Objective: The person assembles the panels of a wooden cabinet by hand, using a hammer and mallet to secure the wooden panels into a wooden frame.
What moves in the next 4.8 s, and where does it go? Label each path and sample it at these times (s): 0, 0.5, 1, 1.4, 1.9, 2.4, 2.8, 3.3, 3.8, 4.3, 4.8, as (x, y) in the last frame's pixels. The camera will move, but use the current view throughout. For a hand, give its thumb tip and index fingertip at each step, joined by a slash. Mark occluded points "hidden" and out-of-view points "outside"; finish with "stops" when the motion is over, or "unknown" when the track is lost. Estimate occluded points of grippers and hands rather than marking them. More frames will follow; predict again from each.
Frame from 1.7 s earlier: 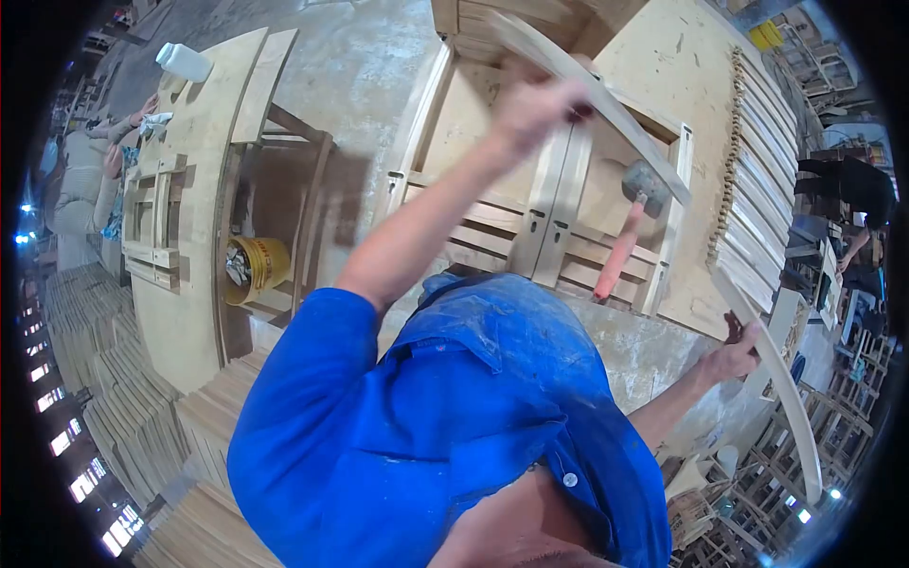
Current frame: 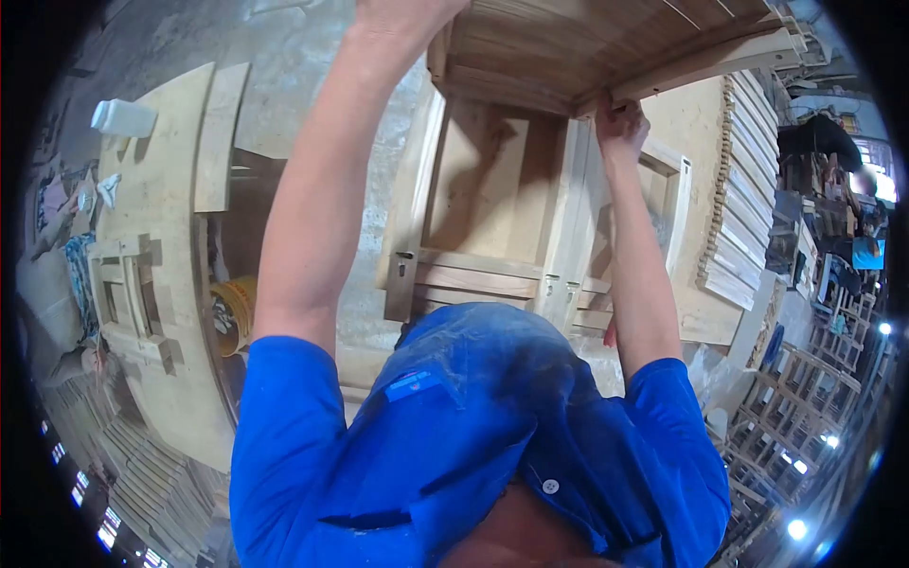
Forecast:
curved wooden slat: (440, 43) (447, 13) stops
curved wooden slat: (696, 67) (671, 77) stops
large wooden plank panel: hidden hidden hidden outside outside outside hidden outside (599, 416) (560, 356) (579, 337)

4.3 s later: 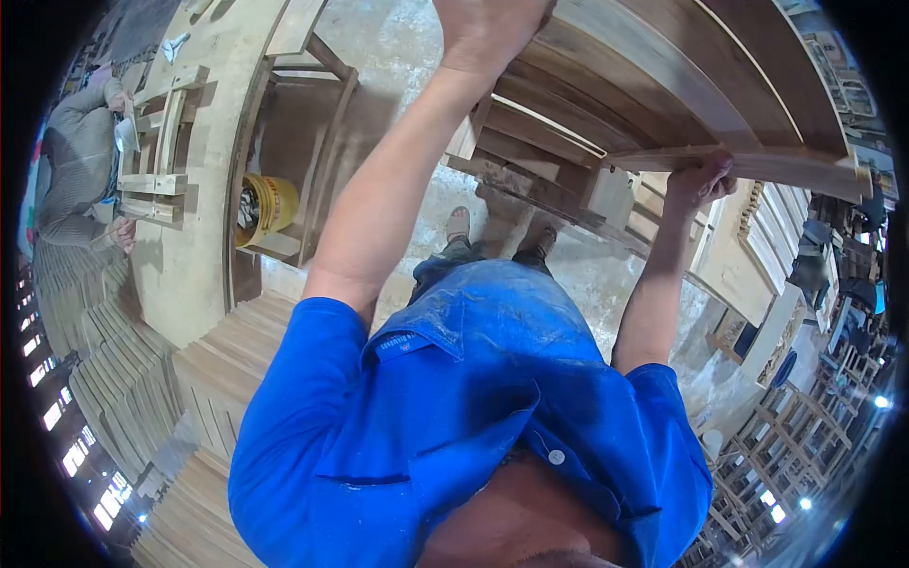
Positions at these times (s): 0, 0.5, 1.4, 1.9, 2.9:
large wooden plank panel: (660, 82) (668, 109) (651, 42) (637, 67) (629, 75)
mallet with red handle: hidden hidden (780, 243) (771, 252) (751, 269)
right hand: (723, 148)/(700, 147) (700, 146)/(700, 143) (766, 252)/(780, 227) unknown

